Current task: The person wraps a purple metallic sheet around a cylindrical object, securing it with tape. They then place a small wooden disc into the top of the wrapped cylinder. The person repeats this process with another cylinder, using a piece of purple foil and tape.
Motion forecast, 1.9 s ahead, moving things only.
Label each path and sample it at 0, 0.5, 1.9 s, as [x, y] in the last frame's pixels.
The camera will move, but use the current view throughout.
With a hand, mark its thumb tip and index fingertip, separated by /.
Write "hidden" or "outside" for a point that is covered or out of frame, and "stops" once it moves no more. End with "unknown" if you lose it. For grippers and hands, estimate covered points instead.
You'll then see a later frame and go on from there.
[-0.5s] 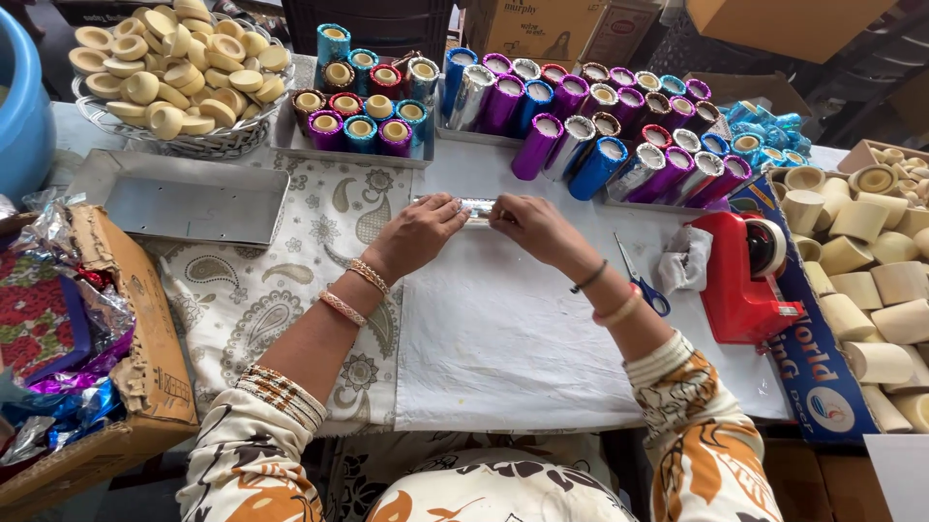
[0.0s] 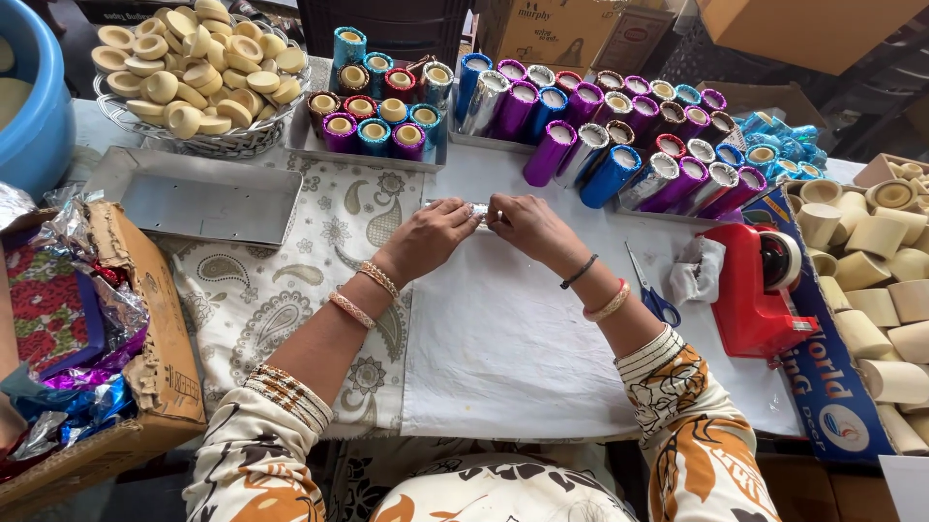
left hand: [463, 228]/[477, 213] [460, 229]/[475, 215] [462, 241]/[468, 193]
right hand: [489, 223]/[495, 219] [491, 223]/[503, 208] [509, 243]/[496, 200]

